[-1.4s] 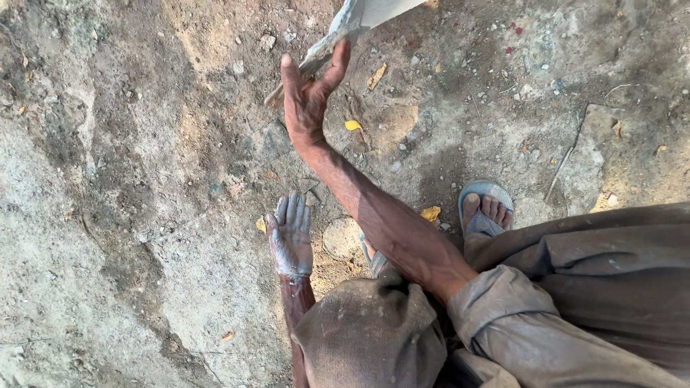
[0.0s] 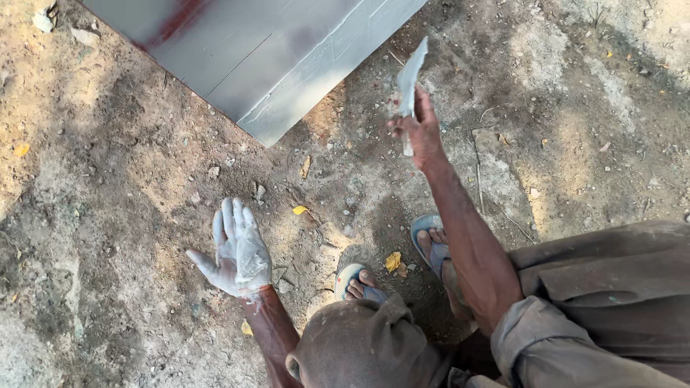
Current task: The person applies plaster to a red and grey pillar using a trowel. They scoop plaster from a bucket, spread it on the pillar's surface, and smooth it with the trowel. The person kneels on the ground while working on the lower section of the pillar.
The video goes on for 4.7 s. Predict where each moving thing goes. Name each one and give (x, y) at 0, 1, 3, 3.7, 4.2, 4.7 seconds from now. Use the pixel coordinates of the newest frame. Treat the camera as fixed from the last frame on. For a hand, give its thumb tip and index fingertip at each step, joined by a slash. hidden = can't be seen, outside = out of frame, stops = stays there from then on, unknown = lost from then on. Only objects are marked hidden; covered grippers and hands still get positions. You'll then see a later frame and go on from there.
plaster-coated scraper trowel: (409, 92) outside hidden (338, 114) (281, 189) (280, 232)
left hand: (186, 253)/(219, 207) (286, 201)/(318, 189) (247, 238)/(284, 212) (240, 251)/(272, 221) (208, 249)/(239, 216) (198, 255)/(221, 191)
right hand: (398, 118)/(415, 83) (449, 10)/outside unknown

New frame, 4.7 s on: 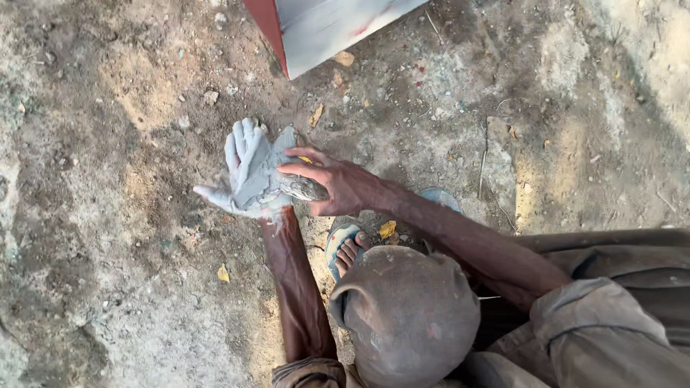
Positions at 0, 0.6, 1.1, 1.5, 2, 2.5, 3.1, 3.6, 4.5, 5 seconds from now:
plaster-coated scraper trowel: (282, 178) (383, 111) (522, 9) (519, 7) (515, 5) (452, 66) (370, 145) (311, 170) (472, 8) outside
left hand: (186, 186)/(223, 119) (163, 169)/(249, 137) (225, 195)/(277, 171) (241, 197)/(289, 176) (239, 198)/(285, 177) (241, 207)/(287, 187) (261, 163)/(307, 147) (158, 185)/(198, 124) (204, 165)/(260, 126) unknown
right hand: (319, 208)/(290, 164) (393, 121)/(381, 105) outside unknown

